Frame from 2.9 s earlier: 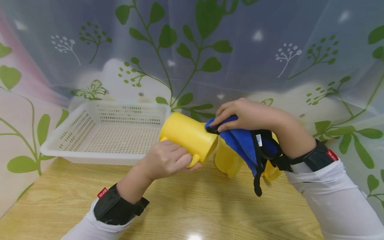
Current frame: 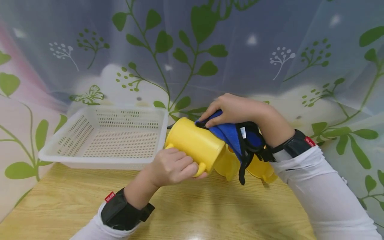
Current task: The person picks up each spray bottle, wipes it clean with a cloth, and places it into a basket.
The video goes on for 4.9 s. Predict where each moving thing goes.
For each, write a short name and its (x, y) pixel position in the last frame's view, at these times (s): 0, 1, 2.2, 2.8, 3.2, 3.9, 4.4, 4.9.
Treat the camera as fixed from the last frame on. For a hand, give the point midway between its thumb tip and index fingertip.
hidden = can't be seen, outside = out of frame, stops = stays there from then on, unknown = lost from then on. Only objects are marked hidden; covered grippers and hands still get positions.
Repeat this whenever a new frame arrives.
yellow watering can with plain spout: (196, 144) (192, 143) (199, 147) (197, 147) (193, 148) (196, 146) (195, 143) (182, 137)
blue cloth with black trim: (235, 137) (241, 140) (236, 137) (238, 141) (248, 151) (246, 151) (247, 149) (260, 146)
left hand: (196, 167) (193, 165) (201, 172) (197, 174) (192, 173) (196, 169) (194, 165) (181, 159)
right hand: (202, 124) (208, 127) (202, 123) (205, 127) (218, 135) (211, 132) (216, 130) (232, 128)

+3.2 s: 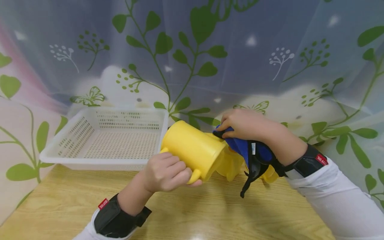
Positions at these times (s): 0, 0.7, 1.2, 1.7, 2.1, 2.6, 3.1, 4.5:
yellow watering can with plain spout: (193, 149) (196, 146) (195, 143) (182, 138) (164, 135) (146, 129) (125, 126) (96, 126)
blue cloth with black trim: (248, 151) (246, 151) (247, 149) (260, 146) (270, 152) (278, 167) (277, 170) (276, 177)
left hand: (192, 173) (197, 169) (195, 165) (181, 160) (161, 151) (133, 138) (108, 129) (83, 124)
right hand: (218, 136) (211, 132) (216, 131) (232, 128) (245, 128) (258, 138) (262, 140) (260, 147)

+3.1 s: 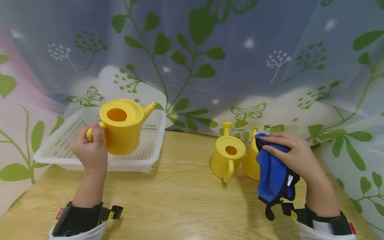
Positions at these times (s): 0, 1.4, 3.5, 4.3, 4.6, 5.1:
yellow watering can with plain spout: (122, 127) (93, 126) (90, 134) stops
blue cloth with black trim: (274, 171) (273, 179) stops
left hand: (104, 129) (79, 124) (78, 141) (79, 127) (102, 121) (177, 133)

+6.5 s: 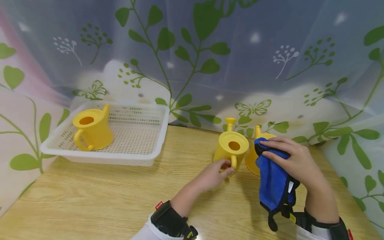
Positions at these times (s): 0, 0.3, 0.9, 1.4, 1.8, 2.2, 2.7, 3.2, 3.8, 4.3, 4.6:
yellow watering can with sprinkler head: (231, 151) (231, 151) (230, 156) (226, 157) (230, 157) (224, 155) (220, 150) (213, 142) (216, 143) (225, 155) (226, 155)
blue cloth with black trim: (275, 179) (275, 180) (275, 180) (260, 177) (250, 173) (241, 171) (240, 178) (239, 184) (239, 183) (245, 172) (248, 170)
left hand: (232, 165) (232, 167) (227, 159) (218, 147) (223, 147) (223, 148) (216, 144) (206, 138) (205, 141) (215, 146) (216, 147)
right hand: (259, 147) (258, 147) (258, 149) (246, 149) (236, 147) (230, 148) (224, 155) (218, 165) (219, 165) (232, 148) (236, 144)

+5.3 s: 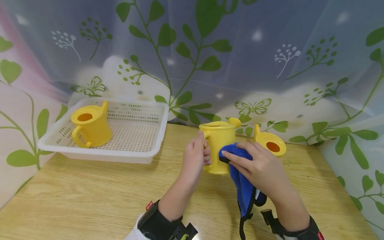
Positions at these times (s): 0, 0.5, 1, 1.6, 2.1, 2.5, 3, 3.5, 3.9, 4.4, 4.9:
yellow watering can with sprinkler head: (218, 147) (214, 143) (220, 147) (229, 155) (228, 154) (221, 147) (215, 143) (219, 146) (227, 154) (227, 155) (222, 149)
blue cloth with black trim: (242, 177) (245, 186) (249, 182) (254, 172) (254, 172) (250, 179) (252, 191) (251, 183) (253, 175) (253, 171) (250, 177)
left hand: (204, 138) (196, 134) (202, 138) (212, 144) (210, 143) (202, 137) (195, 134) (199, 136) (207, 141) (208, 141) (201, 137)
right hand: (226, 156) (224, 165) (230, 159) (239, 147) (239, 148) (232, 159) (228, 170) (232, 160) (238, 149) (241, 144) (234, 153)

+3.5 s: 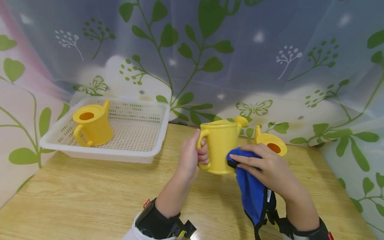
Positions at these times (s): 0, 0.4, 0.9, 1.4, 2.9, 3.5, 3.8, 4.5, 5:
yellow watering can with sprinkler head: (220, 147) (228, 154) (228, 155) (223, 150) (225, 151) (230, 155) (227, 152) (215, 141) (217, 143)
blue cloth with black trim: (252, 183) (254, 175) (253, 172) (250, 178) (254, 178) (256, 173) (255, 174) (253, 185) (254, 185)
left hand: (200, 137) (208, 141) (209, 142) (202, 137) (203, 138) (208, 141) (205, 139) (190, 132) (191, 132)
right hand: (233, 160) (239, 150) (243, 144) (235, 153) (239, 152) (247, 142) (243, 147) (234, 163) (236, 161)

